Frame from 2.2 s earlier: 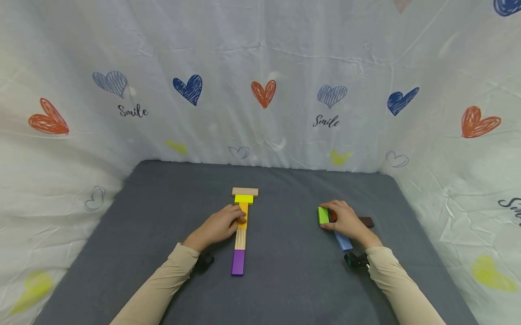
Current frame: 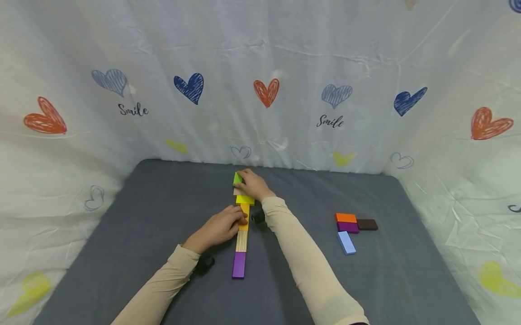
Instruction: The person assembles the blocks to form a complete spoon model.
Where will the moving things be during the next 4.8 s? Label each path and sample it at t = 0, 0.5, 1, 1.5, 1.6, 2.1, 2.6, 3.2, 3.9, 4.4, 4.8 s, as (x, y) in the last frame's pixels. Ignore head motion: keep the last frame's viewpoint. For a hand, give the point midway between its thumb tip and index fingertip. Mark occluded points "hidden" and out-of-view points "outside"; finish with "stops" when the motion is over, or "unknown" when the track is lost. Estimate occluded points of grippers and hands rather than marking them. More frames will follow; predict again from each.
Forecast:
right hand: (234, 177) (231, 180) (231, 181) (231, 180) (232, 179) (233, 179) (238, 180) (247, 202) (290, 225) (334, 232) (343, 239)

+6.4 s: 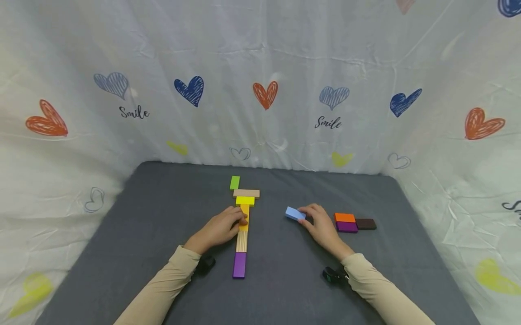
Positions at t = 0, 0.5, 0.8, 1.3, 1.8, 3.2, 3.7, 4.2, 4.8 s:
light blue block: (296, 215) (257, 186) (253, 185) (248, 186) stops
right hand: (296, 216) (257, 186) (253, 184) (248, 185) (248, 185) (247, 184) (265, 187) (319, 203) (354, 218)

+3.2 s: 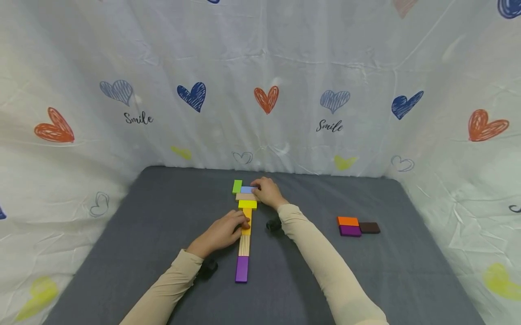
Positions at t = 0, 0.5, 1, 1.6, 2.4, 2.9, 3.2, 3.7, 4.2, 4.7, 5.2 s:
orange block: (348, 221) (348, 221) (348, 221) (348, 221) (347, 221) (347, 220) (345, 220) (330, 209) (279, 188) (255, 179) (252, 181)
right hand: (250, 187) (267, 190) (321, 206) (357, 221) (354, 219) (351, 219) (349, 220) (334, 210) (283, 189) (259, 178) (255, 180)

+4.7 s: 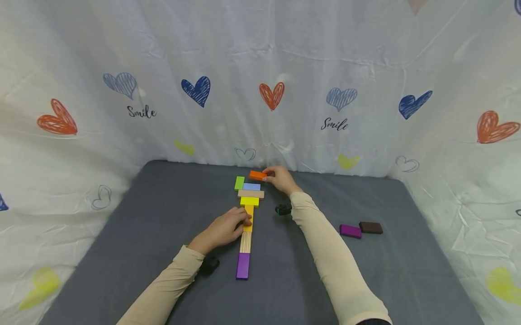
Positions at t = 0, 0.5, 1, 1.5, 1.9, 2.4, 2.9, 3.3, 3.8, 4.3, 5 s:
right hand: (261, 176) (257, 177) (256, 179) (255, 178) (266, 190) (344, 215) (371, 230) (371, 225) (371, 226) (369, 227) (365, 229)

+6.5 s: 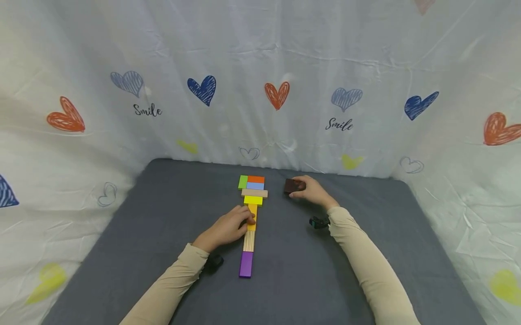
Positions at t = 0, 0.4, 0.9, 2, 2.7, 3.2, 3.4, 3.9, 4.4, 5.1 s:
dark brown block: (291, 186) (276, 180) (269, 183) stops
dark purple block: (352, 232) (352, 232) (352, 232) (352, 232) (352, 232) (352, 232) (352, 232) (352, 232) (350, 231) (332, 221)
right hand: (290, 186) (275, 180) (270, 182) (269, 185) (271, 186) (293, 211) (316, 216) (353, 231) (354, 231) (336, 220)

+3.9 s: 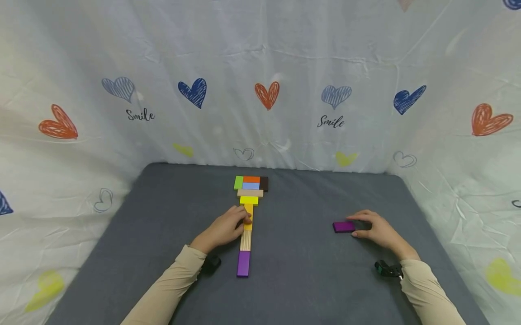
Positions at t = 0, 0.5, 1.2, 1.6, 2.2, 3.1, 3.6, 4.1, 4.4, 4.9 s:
dark purple block: (344, 227) (344, 227) (326, 217) (306, 204) (279, 185) (256, 171) (253, 173) stops
right hand: (348, 227) (349, 227) (331, 217) (312, 204) (283, 186) (260, 172) stops

